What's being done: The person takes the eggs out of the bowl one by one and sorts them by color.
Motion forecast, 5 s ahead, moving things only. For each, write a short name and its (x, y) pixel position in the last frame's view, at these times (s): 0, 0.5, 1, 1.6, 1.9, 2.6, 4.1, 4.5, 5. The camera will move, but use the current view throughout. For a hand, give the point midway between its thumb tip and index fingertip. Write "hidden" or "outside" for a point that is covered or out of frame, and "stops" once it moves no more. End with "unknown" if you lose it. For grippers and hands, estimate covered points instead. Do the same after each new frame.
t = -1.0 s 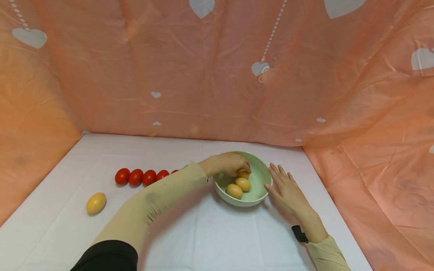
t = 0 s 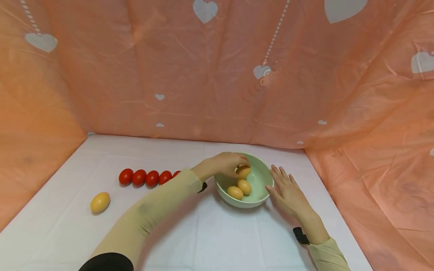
yellow egg: (243, 172) (240, 167) (225, 166) (192, 173) (174, 179) (139, 191) (118, 203) stops
left hand: (242, 173) (238, 168) (222, 168) (190, 175) (172, 180) (138, 194) (119, 206) (119, 204) (133, 193)

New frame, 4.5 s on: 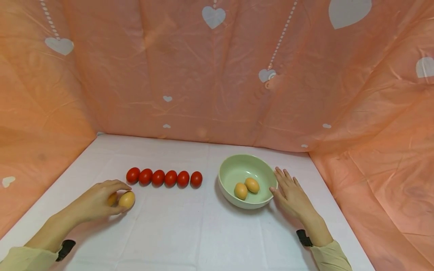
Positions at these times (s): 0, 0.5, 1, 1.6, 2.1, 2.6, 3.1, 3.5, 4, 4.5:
yellow egg: (241, 191) (241, 191) (241, 191) (241, 191) (241, 191) (241, 191) (241, 190) (241, 189) (243, 186) (243, 178)
left hand: (127, 201) (140, 191) (172, 184) (212, 175) (238, 175) (242, 186) (243, 192) (243, 192) (244, 188) (244, 178)

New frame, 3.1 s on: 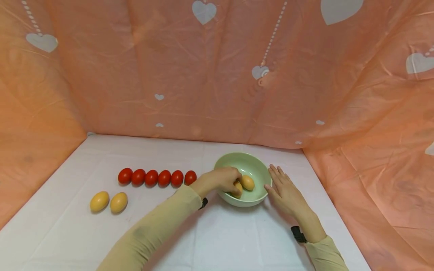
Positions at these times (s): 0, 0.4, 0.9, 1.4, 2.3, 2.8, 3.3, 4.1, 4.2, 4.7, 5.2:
yellow egg: (236, 189) (236, 188) (237, 185) (237, 177) (207, 175) (184, 181) (163, 192) (138, 200) (137, 201) stops
left hand: (237, 191) (237, 191) (238, 186) (238, 176) (207, 175) (183, 184) (163, 193) (142, 201) (140, 203) stops

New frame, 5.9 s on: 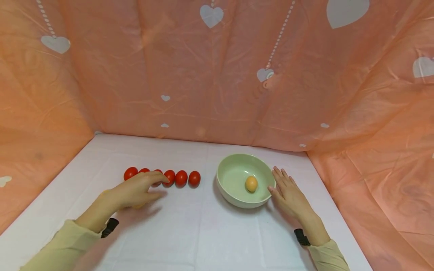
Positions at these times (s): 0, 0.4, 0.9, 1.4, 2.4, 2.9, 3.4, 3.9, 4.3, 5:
yellow egg: (252, 184) (252, 184) (252, 184) (252, 184) (252, 183) (253, 184) (252, 181) (248, 176) (237, 175) (211, 174)
left hand: (163, 190) (188, 185) (220, 178) (239, 177) (251, 183) (252, 185) (251, 182) (248, 176) (236, 174) (210, 174)

